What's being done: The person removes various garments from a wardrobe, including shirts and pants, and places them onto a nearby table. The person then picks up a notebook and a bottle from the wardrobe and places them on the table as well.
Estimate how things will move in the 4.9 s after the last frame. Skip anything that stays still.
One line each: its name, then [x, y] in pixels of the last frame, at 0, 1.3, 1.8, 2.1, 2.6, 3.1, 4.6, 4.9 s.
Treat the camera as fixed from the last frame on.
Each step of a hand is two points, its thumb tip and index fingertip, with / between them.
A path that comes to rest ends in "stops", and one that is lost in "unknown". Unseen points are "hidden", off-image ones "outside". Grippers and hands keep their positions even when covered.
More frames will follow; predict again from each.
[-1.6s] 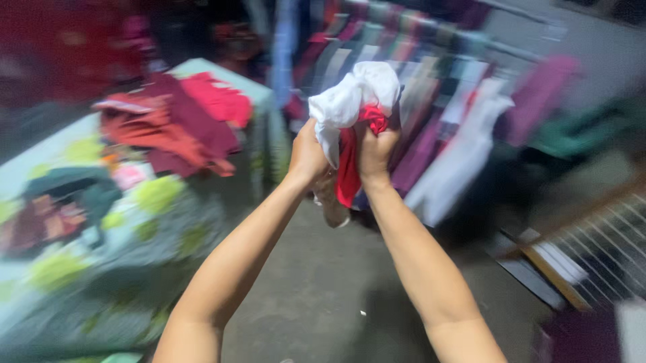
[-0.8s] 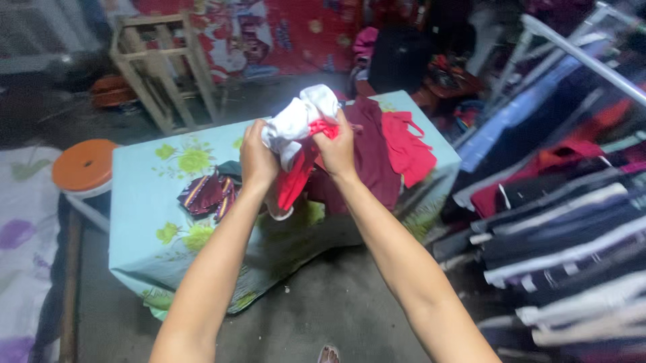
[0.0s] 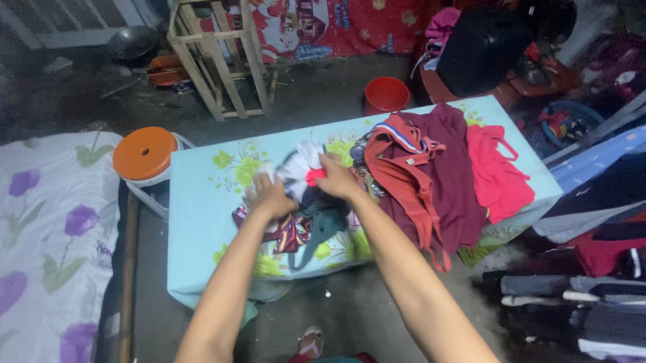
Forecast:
bundle of white, red and dark clothes: [301, 176] [261, 161] [261, 161] [261, 161] hidden hidden hidden hidden
small pink and white packet: [354, 219] [417, 178] [496, 174] [523, 157] [507, 144] [528, 125] hidden hidden
left hand: [299, 203]/[282, 173] [391, 192]/[399, 174] [467, 185]/[479, 169] [483, 178]/[493, 163] [492, 167]/[504, 150] [530, 195]/[558, 178] outside unknown
right hand: [316, 178]/[319, 152] [422, 186]/[425, 179] [490, 184]/[500, 181] [507, 167]/[524, 161] [491, 165]/[495, 150] [536, 193]/[544, 183] outside unknown

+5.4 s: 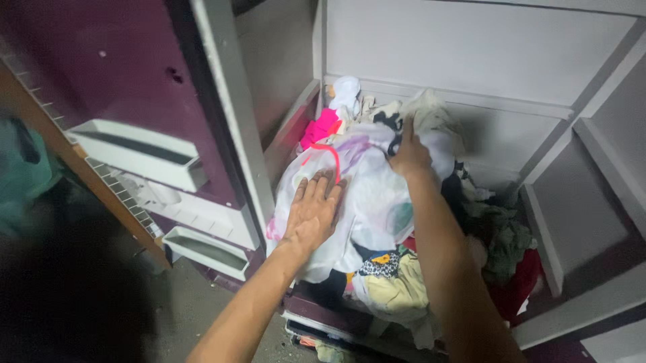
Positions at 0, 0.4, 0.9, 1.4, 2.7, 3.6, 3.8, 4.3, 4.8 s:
sheer white floral cloth: [358, 197] [366, 190] [365, 200] [360, 214] [303, 239] [308, 266] [299, 267] [296, 269] [264, 274]
bunch of neon pink and beige clothes: [323, 128] [323, 128] [323, 128] [323, 128] [323, 128] [329, 137] [336, 143] [326, 134] [344, 140]
left hand: [331, 210]/[341, 180] [353, 212]/[356, 175] [386, 205]/[364, 167] [347, 207]/[355, 192] [262, 246]/[274, 230] [290, 246]/[300, 238] [284, 248]/[294, 241] [279, 249]/[287, 240] [238, 254]/[248, 244]
right hand: [385, 155]/[409, 120] [414, 138]/[425, 133] [404, 163]/[407, 156] [405, 230]/[424, 183] [368, 187]/[382, 160] [334, 181]/[334, 151] [352, 168]/[359, 143] [320, 149]/[335, 123] [383, 128]/[390, 123]

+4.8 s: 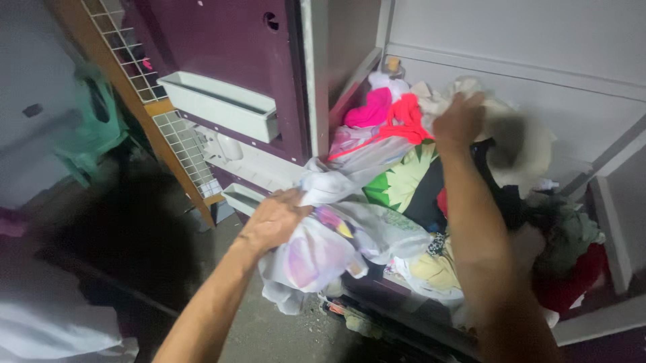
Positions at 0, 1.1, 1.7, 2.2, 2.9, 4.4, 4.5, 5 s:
sheer white floral cloth: [323, 237] [267, 247] [250, 215] [90, 303] hidden hidden hidden hidden
bunch of neon pink and beige clothes: [402, 116] [361, 125] [358, 139] [171, 272] hidden hidden hidden hidden
left hand: [300, 216]/[309, 208] [235, 246]/[241, 233] [185, 218]/[180, 209] [44, 302]/[42, 286] unknown
right hand: [451, 102]/[459, 98] [361, 146]/[356, 104] [364, 151]/[364, 131] [156, 300]/[149, 288] unknown

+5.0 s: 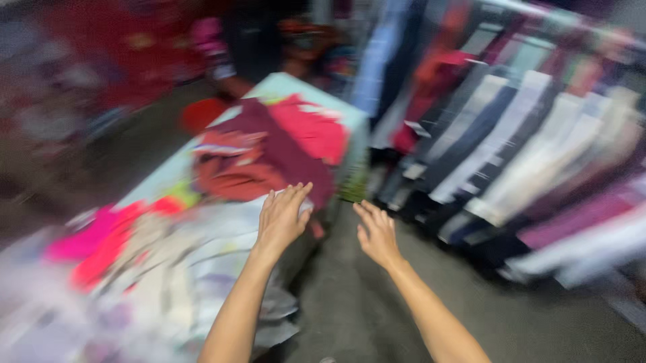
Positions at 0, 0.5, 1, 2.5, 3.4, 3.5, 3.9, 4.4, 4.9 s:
green leaf-print cloth: hidden hidden hidden hidden [603, 348] [528, 305] [291, 233] [184, 248] [184, 248]
left hand: [309, 209]/[307, 180] [519, 234]/[548, 210] outside unknown
right hand: [360, 229]/[356, 205] [552, 286]/[576, 264] outside unknown

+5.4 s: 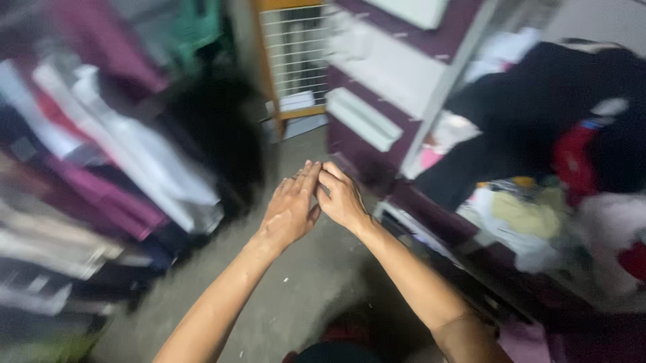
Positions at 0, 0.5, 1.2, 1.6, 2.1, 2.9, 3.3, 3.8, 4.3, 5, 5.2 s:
black garment with straps: [520, 116] [520, 116] outside [631, 110] [543, 162] [535, 180] [541, 179] [435, 157] [223, 269] outside outside
left hand: [317, 209]/[314, 163] [469, 164]/[492, 123] [541, 146]/[568, 97] [537, 134]/[562, 89] [512, 145]/[535, 120] [545, 161]/[577, 142] [560, 166]/[586, 144] [452, 119]/[438, 100] [179, 276]/[143, 257] unknown
right hand: [318, 185]/[315, 175] [492, 129]/[499, 120] [636, 65]/[635, 61] [579, 98]/[576, 82] [624, 101]/outside [643, 155]/outside outside [467, 183]/[454, 156] [222, 284]/[198, 267] outside outside

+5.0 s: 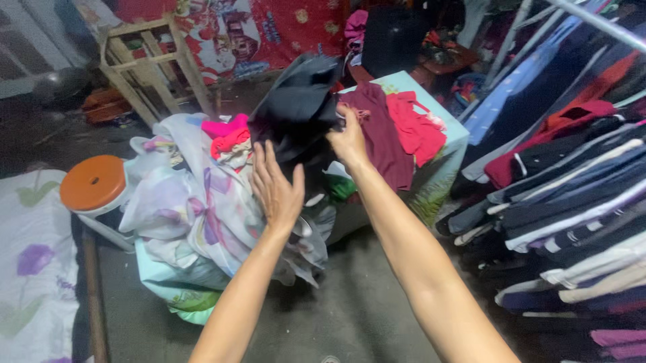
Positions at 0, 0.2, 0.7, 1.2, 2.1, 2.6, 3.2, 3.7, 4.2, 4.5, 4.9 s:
black garment with straps: [298, 111] [290, 145] [290, 145] hidden hidden hidden hidden hidden hidden hidden hidden
left hand: [302, 170]/[270, 144] [305, 176]/[285, 153] [456, 234]/[469, 206] outside unknown
right hand: [328, 135]/[334, 116] [326, 156]/[331, 145] [464, 226]/[468, 216] outside unknown

